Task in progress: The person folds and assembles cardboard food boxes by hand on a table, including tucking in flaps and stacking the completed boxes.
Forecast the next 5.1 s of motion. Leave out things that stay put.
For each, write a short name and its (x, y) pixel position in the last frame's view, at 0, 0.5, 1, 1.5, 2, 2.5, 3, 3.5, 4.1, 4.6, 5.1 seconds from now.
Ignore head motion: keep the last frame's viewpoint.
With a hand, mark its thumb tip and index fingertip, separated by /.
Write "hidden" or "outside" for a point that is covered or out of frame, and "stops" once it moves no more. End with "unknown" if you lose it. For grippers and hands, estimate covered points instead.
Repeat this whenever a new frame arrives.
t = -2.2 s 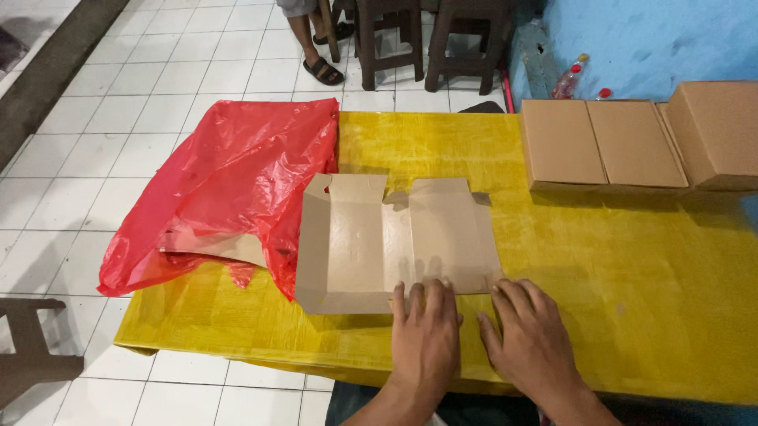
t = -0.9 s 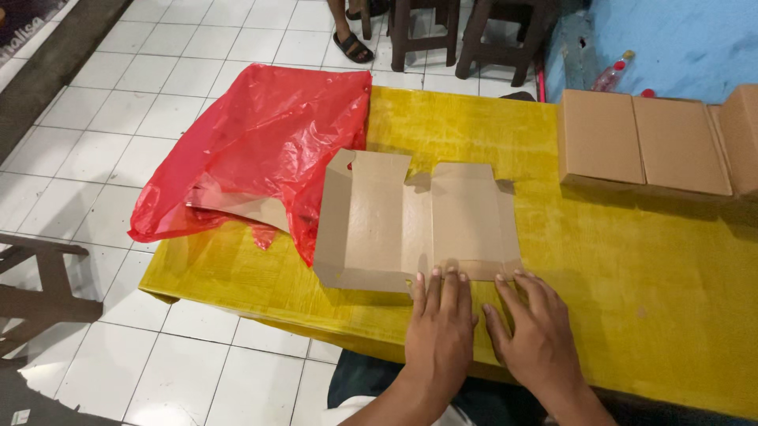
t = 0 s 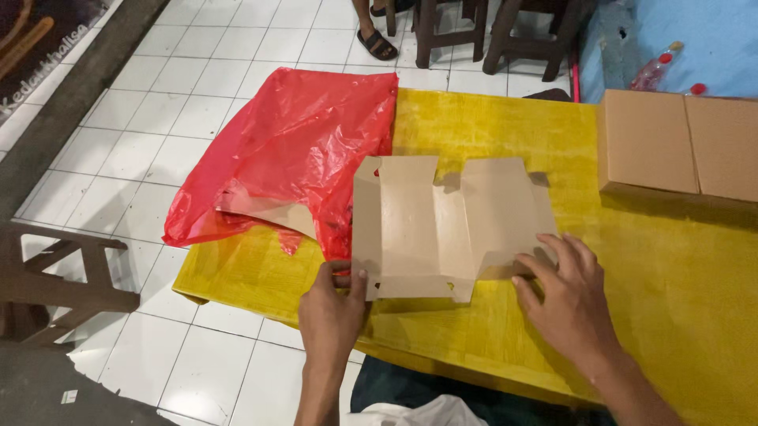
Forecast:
brown cardboard food box blank: (450, 227) (434, 194) (454, 189) (461, 187) (471, 189) (477, 187) (475, 186) (486, 190) (487, 188) (484, 184) (485, 175)
left hand: (362, 270)/(349, 269) (385, 266)/(379, 267) (373, 245)/(348, 245) (386, 225)/(376, 212) (420, 249)/(413, 218) (420, 252)/(426, 232) (408, 251)/(401, 251) (406, 236)/(404, 233) (417, 240)/(420, 237) (423, 215)/(412, 214) (416, 226)/(413, 221)
right hand: (517, 285)/(523, 260) (479, 270)/(493, 253) (510, 250)/(529, 222) (476, 261)/(486, 235) (454, 274)/(468, 246) (429, 217)/(441, 217) (435, 223)/(440, 225) (434, 235)/(438, 237) (428, 244)/(430, 227) (431, 263)/(440, 232) (440, 229)/(449, 228)

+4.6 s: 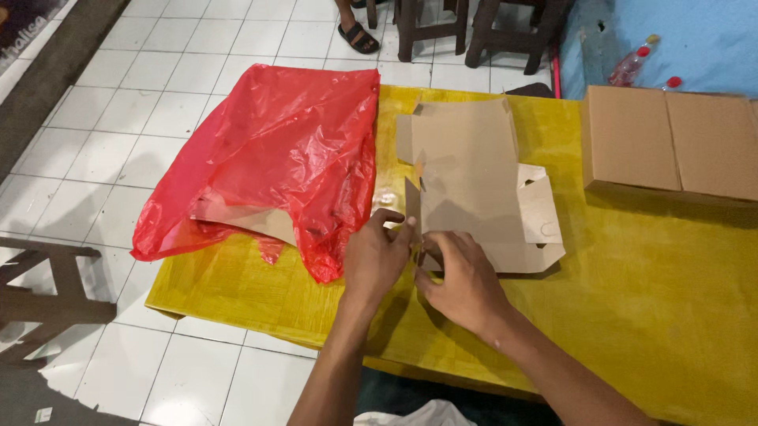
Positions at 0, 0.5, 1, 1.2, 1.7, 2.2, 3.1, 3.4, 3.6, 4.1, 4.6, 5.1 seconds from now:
brown cardboard food box blank: (470, 189) (471, 180) (472, 176) (474, 179) (475, 181) (480, 186) (479, 180) (476, 177) (473, 174) (475, 175) (478, 176) (484, 192)
left hand: (409, 222)/(398, 221) (403, 234)/(399, 228) (409, 228)/(405, 219) (413, 223)/(410, 224) (428, 233)/(417, 236) (426, 232)/(414, 235) (449, 266)/(423, 225) (448, 263)/(417, 218) (441, 256)/(412, 214) (428, 236)/(416, 229) (436, 247)/(414, 220) (438, 268)/(434, 253)
right hand: (419, 272)/(427, 240) (427, 237)/(436, 235) (445, 246)/(450, 229) (526, 247)/(561, 229) (552, 256)/(569, 249) (549, 268)/(562, 263) (541, 245)/(574, 231) (514, 259)/(514, 241) (527, 259)/(511, 242) (501, 249)/(494, 234) (442, 246)/(452, 242) (445, 268)/(450, 262)

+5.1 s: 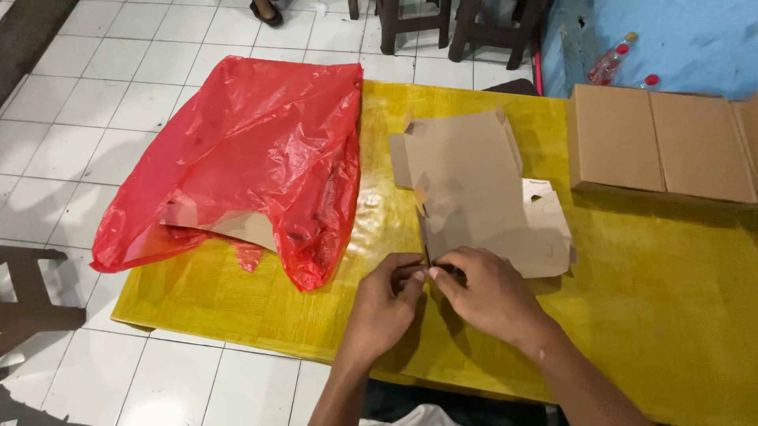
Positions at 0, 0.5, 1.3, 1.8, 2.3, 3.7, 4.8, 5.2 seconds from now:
brown cardboard food box blank: (474, 195) (470, 197) (469, 197) (470, 198) (467, 198) (476, 201) (493, 217) (496, 216)
left hand: (427, 275)/(422, 258) (415, 265)/(414, 267) (417, 258)/(422, 265) (425, 261)/(419, 267) (426, 263)/(422, 267) (422, 267)/(412, 259) (417, 254)/(408, 254) (414, 248)/(410, 254)
right hand: (434, 274)/(439, 267) (438, 280)/(436, 274) (435, 281)/(434, 273) (432, 283)/(440, 281) (435, 279)/(439, 278) (435, 262)/(432, 267) (425, 252)/(425, 262) (424, 249)/(426, 261)

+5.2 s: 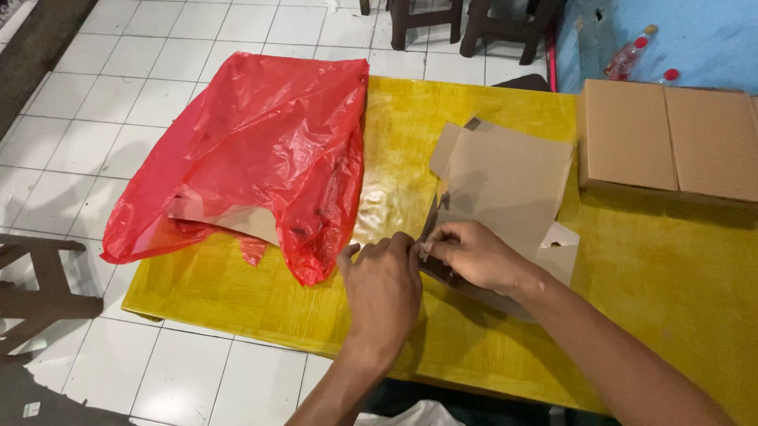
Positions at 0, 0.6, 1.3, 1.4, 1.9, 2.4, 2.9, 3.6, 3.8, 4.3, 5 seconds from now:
brown cardboard food box blank: (497, 213) (495, 215) (509, 208) (508, 206) (509, 209) (517, 211) (520, 212) (518, 215) (521, 216) (524, 217) (526, 221)
left hand: (414, 243)/(411, 250) (416, 244)/(408, 254) (424, 221)/(416, 229) (437, 196)/(421, 205) (454, 189)/(438, 211) (450, 200)/(446, 194) (455, 226)/(448, 203) (438, 213)/(439, 218) (438, 214)/(438, 221) (448, 217)/(443, 218) (447, 222)/(438, 220)
right hand: (426, 246)/(427, 257) (437, 250)/(430, 250) (442, 245)/(453, 233) (442, 246)/(451, 233) (453, 247)/(454, 240) (477, 201)/(470, 218) (455, 209)/(456, 220) (458, 222)/(449, 222) (461, 224)/(453, 219) (451, 230)/(453, 218) (456, 224)/(454, 231)

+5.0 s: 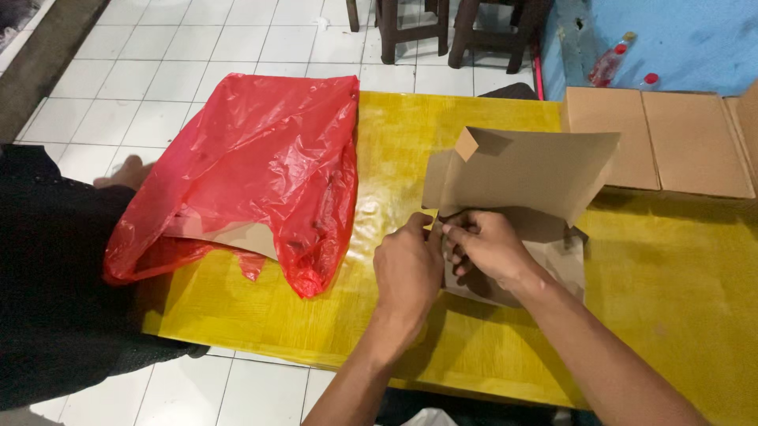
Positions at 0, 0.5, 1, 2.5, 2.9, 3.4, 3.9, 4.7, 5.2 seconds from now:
brown cardboard food box blank: (513, 222) (513, 222) (514, 225) (445, 199) (441, 199) (434, 200) (431, 196) (436, 196) (441, 196)
left hand: (437, 227)/(428, 226) (438, 224)/(427, 230) (441, 225)/(430, 233) (514, 272)/(495, 255) (491, 252)/(480, 257) (483, 242)/(471, 253) (498, 244)/(486, 247) (495, 249)/(492, 246) (507, 251)/(495, 248)
right hand: (447, 229)/(445, 236) (451, 225)/(446, 233) (451, 233)/(444, 230) (520, 252)/(517, 265) (508, 258)/(508, 260) (505, 253)/(502, 263) (509, 246)/(501, 257) (509, 245)/(505, 259) (514, 246)/(505, 249)

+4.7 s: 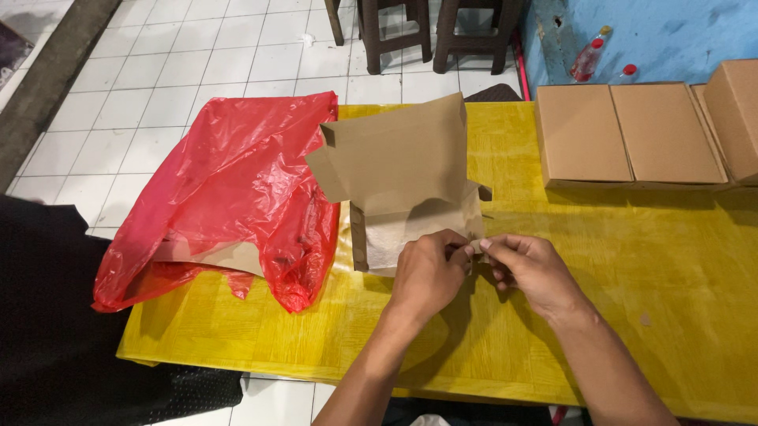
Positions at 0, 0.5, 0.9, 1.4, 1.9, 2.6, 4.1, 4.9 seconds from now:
brown cardboard food box blank: (411, 201) (416, 201) (419, 200) (419, 198) (426, 195) (432, 188) (441, 195) (442, 192)
left hand: (468, 249)/(466, 246) (479, 250)/(469, 247) (476, 249)/(465, 250) (473, 246)/(472, 248) (479, 241)/(476, 245) (482, 239)/(482, 242) (491, 247)/(483, 246) (526, 191)/(485, 197)
right hand: (486, 243)/(483, 258) (491, 244)/(483, 248) (489, 253)/(485, 255) (493, 253)/(490, 259) (497, 250)/(489, 255) (502, 247)/(495, 252) (518, 221)/(533, 217) (501, 223)/(507, 222)

